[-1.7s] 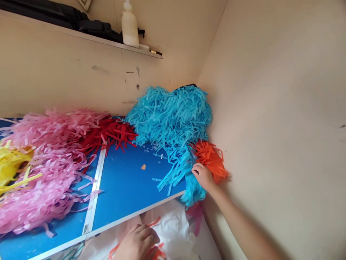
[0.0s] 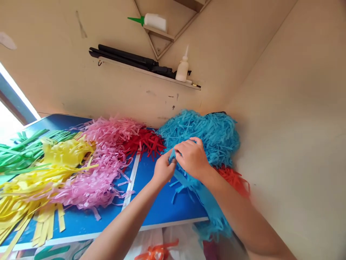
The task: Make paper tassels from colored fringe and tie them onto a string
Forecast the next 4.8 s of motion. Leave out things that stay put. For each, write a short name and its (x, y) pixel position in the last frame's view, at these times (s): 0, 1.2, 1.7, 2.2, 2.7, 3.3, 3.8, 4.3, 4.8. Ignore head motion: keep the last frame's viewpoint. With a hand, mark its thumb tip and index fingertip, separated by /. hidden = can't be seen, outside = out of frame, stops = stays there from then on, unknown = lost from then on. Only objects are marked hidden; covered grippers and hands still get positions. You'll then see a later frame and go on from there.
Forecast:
light blue fringed paper sheet: (187, 176) (140, 189) (111, 195) (168, 207) (158, 208) (161, 203) (161, 203) (170, 201) (166, 201)
left hand: (174, 157)/(178, 149) (122, 193)/(137, 175) (78, 212)/(98, 185) (152, 213)/(160, 200) (148, 219)/(149, 199) (155, 206)/(155, 206) (152, 197)/(149, 203) (158, 200)/(159, 200) (153, 205)/(159, 204)
right hand: (178, 150)/(175, 152) (186, 200)/(179, 194) (95, 204)/(89, 198) unknown

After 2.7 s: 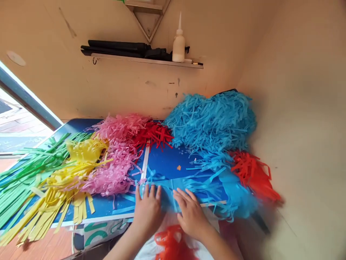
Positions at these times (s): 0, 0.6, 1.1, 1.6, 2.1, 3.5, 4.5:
light blue fringed paper sheet: (169, 193) (172, 188) (172, 188) (180, 186) (176, 186) (172, 182) (174, 181)
left hand: (160, 202)/(160, 184) (166, 191)/(166, 190) (163, 183)/(161, 188) (168, 186)/(170, 185) (164, 190)/(169, 189) (168, 187)/(170, 185) (165, 179)/(164, 183)
right hand: (178, 210)/(169, 194) (181, 188)/(180, 192) (180, 182)/(181, 184) (194, 177)/(192, 174) (187, 189)/(181, 185) (177, 186)/(177, 187) (185, 180)/(187, 182)

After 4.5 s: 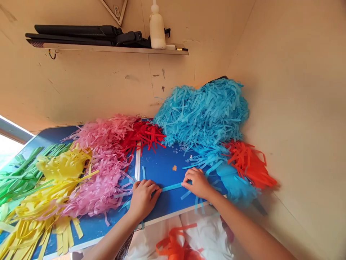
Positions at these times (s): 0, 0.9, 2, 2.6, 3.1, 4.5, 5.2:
light blue fringed paper sheet: (171, 187) (170, 186) (170, 186) (168, 187) (177, 228) (173, 234) (187, 230)
white string: hidden hidden hidden hidden hidden (183, 214) (193, 228)
left hand: (161, 188)/(160, 191) (166, 190)/(170, 191) (161, 187)/(162, 188) (166, 189)/(169, 192) (166, 211)/(173, 214) (177, 216)/(176, 223) (187, 226)/(191, 234)
right hand: (183, 183)/(185, 185) (173, 183)/(176, 188) (181, 179)/(183, 182) (171, 184)/(173, 188) (173, 215)/(174, 221) (184, 195)/(182, 196) (194, 225)/(194, 225)

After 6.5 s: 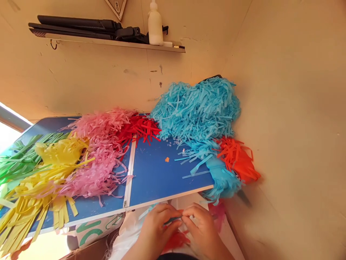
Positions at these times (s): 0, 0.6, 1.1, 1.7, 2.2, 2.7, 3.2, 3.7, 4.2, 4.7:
light blue fringed paper sheet: (173, 220) (153, 210) (172, 222) (179, 223) (177, 221) (176, 222) (173, 219) (177, 227) (177, 227) (147, 221)
white string: (181, 213) (182, 215) (185, 221) (188, 222) (189, 222) (194, 230) (200, 237) (223, 224) outside hidden
left hand: (179, 219)/(181, 216) (179, 214)/(183, 219) (186, 218)/(186, 222) (190, 219)/(190, 221) (188, 221)/(191, 224) (187, 222)/(184, 225) (207, 238)/(204, 242) (182, 216)/(179, 222) (184, 215)/(181, 217) (151, 193)/(151, 194)
right hand: (185, 215)/(183, 219) (188, 215)/(186, 221) (192, 219)/(188, 221) (195, 218)/(191, 221) (197, 221)/(193, 222) (203, 227)/(199, 226) (208, 242)/(208, 246) outside (315, 239)/(296, 236) (157, 193)/(160, 192)

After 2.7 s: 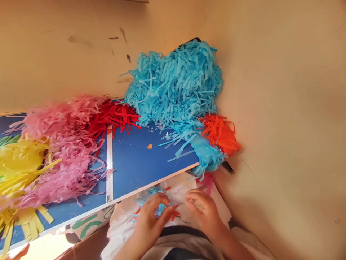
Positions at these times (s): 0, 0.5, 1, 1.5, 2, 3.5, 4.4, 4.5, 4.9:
light blue fringed paper sheet: (160, 208) (159, 205) (167, 208) (161, 214) (120, 221) hidden hidden hidden hidden
white string: (182, 207) (188, 211) (206, 195) (237, 227) hidden (196, 123) stops
left hand: (170, 206)/(169, 209) (191, 215)/(189, 218) (170, 198)/(168, 204) (166, 201)/(165, 202) (120, 191)/(126, 190) (115, 148)/(116, 151) (113, 118)/(111, 120) (114, 119)/(110, 118) (109, 117)/(108, 117)
right hand: (187, 206)/(183, 206) (194, 216)/(194, 219) (340, 207)/(333, 200) (282, 204)/(266, 202) (129, 189)/(135, 186) (151, 124)/(151, 121) (124, 115)/(125, 115) stops

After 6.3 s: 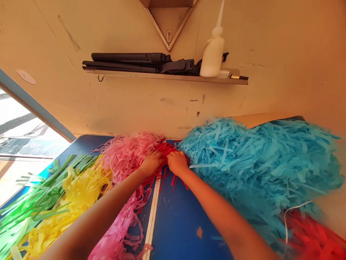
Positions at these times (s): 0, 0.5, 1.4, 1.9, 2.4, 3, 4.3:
red fringed paper sheet: (165, 153) (165, 157) (156, 157) (155, 173) (160, 233) (197, 258) (189, 258)
left hand: (162, 161)/(165, 161) (161, 158)/(160, 161) (149, 145)/(150, 145) (139, 175)/(147, 173) outside/(144, 256) outside outside
right hand: (169, 158)/(168, 159) (172, 168)/(171, 169) (160, 172)/(161, 158) (143, 190)/(137, 178) (179, 205)/(158, 196) outside outside

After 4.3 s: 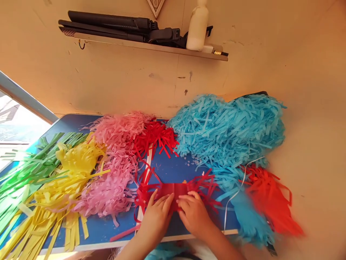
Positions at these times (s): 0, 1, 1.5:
left hand: (168, 211)/(178, 198) (161, 188)/(160, 194) (161, 188)/(160, 189)
right hand: (179, 207)/(173, 204) (177, 182)/(179, 187) (178, 183)/(180, 185)

